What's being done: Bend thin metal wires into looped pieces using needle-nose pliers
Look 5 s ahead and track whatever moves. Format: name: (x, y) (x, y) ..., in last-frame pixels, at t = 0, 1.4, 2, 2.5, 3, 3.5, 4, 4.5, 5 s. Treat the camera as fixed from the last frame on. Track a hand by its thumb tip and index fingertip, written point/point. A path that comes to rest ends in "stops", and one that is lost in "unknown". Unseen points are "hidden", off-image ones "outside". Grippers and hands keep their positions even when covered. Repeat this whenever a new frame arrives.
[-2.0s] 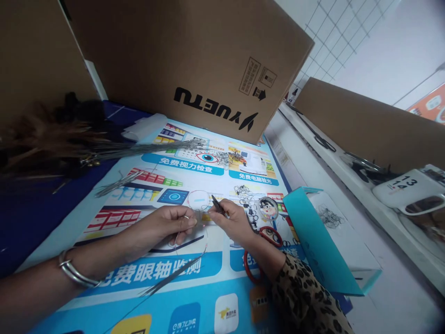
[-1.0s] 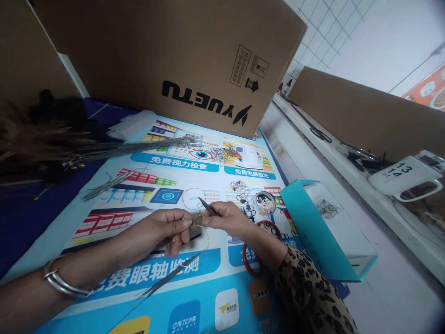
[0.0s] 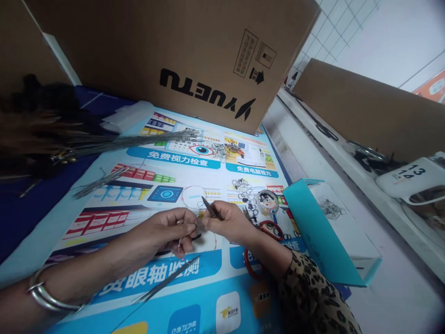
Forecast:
needle-nose pliers: (211, 209) (209, 212) (219, 200) (209, 217) stops
thin looped metal wire: (198, 234) (195, 229) (197, 211) (191, 215) stops
left hand: (200, 225)/(194, 230) (201, 210)/(198, 220) (188, 206)/(188, 206) (187, 210)/(191, 209) (187, 211)/(191, 210) (189, 211)/(192, 211) (189, 211)/(193, 213) (189, 208)/(192, 208) (188, 209)/(190, 208)
right hand: (202, 223)/(209, 222) (201, 226)/(205, 227) (213, 209)/(205, 208) (205, 225)/(210, 216) (203, 225)/(207, 215) (204, 225)/(207, 216) (203, 226)/(204, 217) (203, 225)/(202, 217) (203, 226)/(200, 217)

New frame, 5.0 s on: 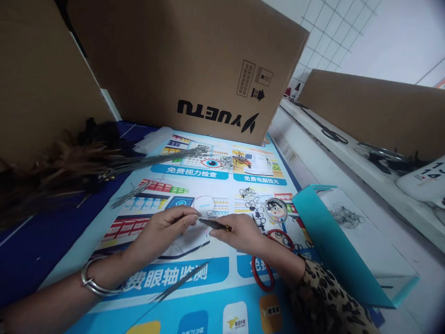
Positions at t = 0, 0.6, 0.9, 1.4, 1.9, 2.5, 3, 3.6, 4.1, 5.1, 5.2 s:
left hand: (197, 216)/(199, 215) (197, 214)/(195, 227) (195, 213)/(187, 233) (195, 216)/(198, 220) (191, 211)/(195, 212) (198, 217)/(202, 218) (194, 216)/(197, 217) (192, 219)/(198, 218) stops
right hand: (211, 232)/(208, 224) (210, 232)/(210, 225) (208, 234)/(208, 224) (209, 233)/(208, 227) (210, 227)/(213, 229) (213, 227)/(219, 234) (206, 232)/(212, 238) (212, 232)/(215, 233) stops

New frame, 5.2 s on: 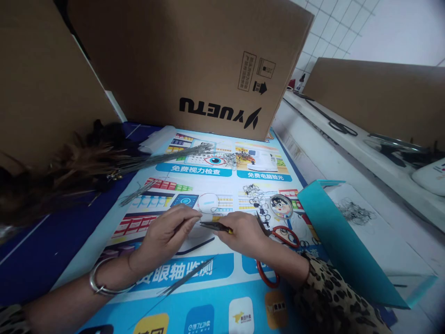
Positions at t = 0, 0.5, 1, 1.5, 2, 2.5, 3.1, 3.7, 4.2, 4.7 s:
needle-nose pliers: (217, 226) (217, 226) (216, 228) (216, 229) (216, 228) (216, 229) (215, 230) (214, 230) (219, 217) (222, 214)
thin looped metal wire: (204, 217) (203, 219) (203, 219) (203, 221) (203, 221) (202, 223) (202, 225) (202, 225) (204, 229) (202, 237)
left hand: (194, 219)/(202, 218) (195, 220)/(202, 219) (196, 221)/(202, 222) (197, 222)/(203, 223) (197, 217)/(203, 220) (198, 217)/(202, 220) (198, 218)/(202, 221) (198, 219)/(201, 223) (203, 219)/(205, 220) (198, 216)/(202, 216)
right hand: (216, 232)/(219, 230) (217, 233)/(219, 230) (215, 234)/(219, 232) (214, 235)/(220, 233) (212, 235)/(216, 232) (211, 234)/(215, 234) (210, 239)/(211, 233) (210, 238)/(214, 235) (211, 226)/(216, 230) (212, 225)/(216, 224)

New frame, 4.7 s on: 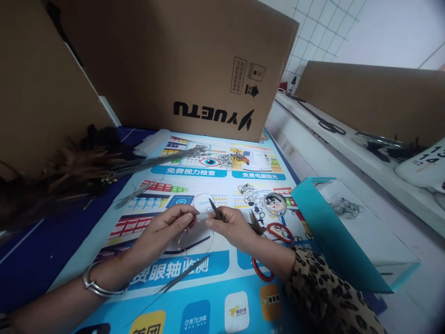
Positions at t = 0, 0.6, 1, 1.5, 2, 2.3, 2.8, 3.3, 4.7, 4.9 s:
needle-nose pliers: (216, 212) (220, 209) (221, 208) (216, 213) (212, 216) (215, 214) (217, 214) (219, 211) (232, 199) (234, 198)
thin looped metal wire: (196, 235) (198, 226) (198, 220) (200, 223) (194, 223) (197, 223) (199, 225) (200, 222) (206, 217) (209, 215)
left hand: (192, 214)/(197, 214) (188, 213)/(191, 209) (183, 208)/(188, 202) (194, 223)/(197, 219) (187, 215)/(187, 216) (188, 217)/(193, 216) (191, 222)/(195, 224) (192, 223)/(196, 225) (197, 220)/(195, 220) (196, 223)/(195, 223)
right hand: (206, 222)/(210, 222) (208, 220)/(212, 220) (210, 218)/(213, 218) (204, 225)/(209, 224) (201, 229)/(203, 225) (203, 227)/(205, 225) (205, 225)/(206, 223) (207, 223)/(207, 220) (218, 210)/(220, 207) (220, 208)/(223, 205)

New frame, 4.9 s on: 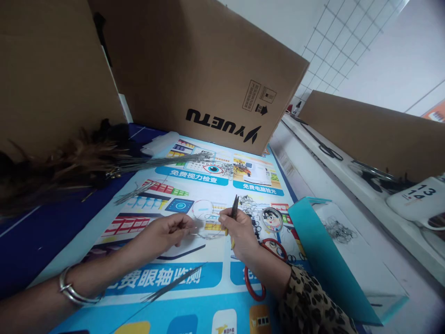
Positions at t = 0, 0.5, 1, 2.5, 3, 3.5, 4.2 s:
needle-nose pliers: (235, 209) (222, 218) (213, 228) (219, 217) (196, 267) (199, 260) (227, 212)
thin looped metal wire: (208, 224) (198, 222) (194, 225) (198, 214) (194, 209) (197, 210) (191, 214)
left hand: (194, 230)/(192, 230) (184, 212)/(187, 211) (189, 216)/(186, 218) (189, 207)/(190, 211) (183, 201)/(184, 205) (186, 200)/(185, 208) (186, 197)/(184, 207)
right hand: (220, 217)/(223, 214) (209, 228)/(209, 223) (204, 236)/(201, 231) (210, 225)/(208, 224) (195, 271)/(197, 268) (195, 265)/(193, 262) (222, 214)/(225, 214)

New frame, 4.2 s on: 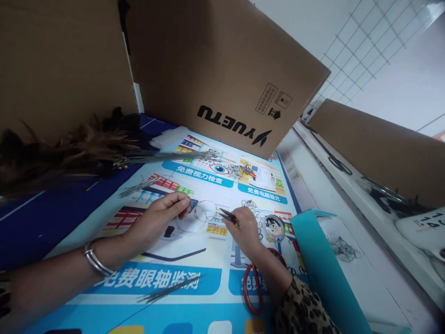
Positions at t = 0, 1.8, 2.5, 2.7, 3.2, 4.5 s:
needle-nose pliers: (230, 217) (216, 221) (220, 226) (216, 231) (221, 222) (224, 217)
thin looped metal wire: (195, 216) (194, 209) (197, 214) (196, 215) (200, 217) (205, 228)
left hand: (192, 199)/(189, 208) (182, 191)/(180, 201) (188, 198)/(184, 209) (188, 198)/(185, 207) (192, 201)/(188, 211) (200, 223)/(196, 231)
right hand: (225, 219)/(228, 219) (219, 226)/(222, 226) (218, 232)/(211, 232) (218, 238)/(211, 232) (220, 229)/(211, 228) (215, 223)/(213, 220)

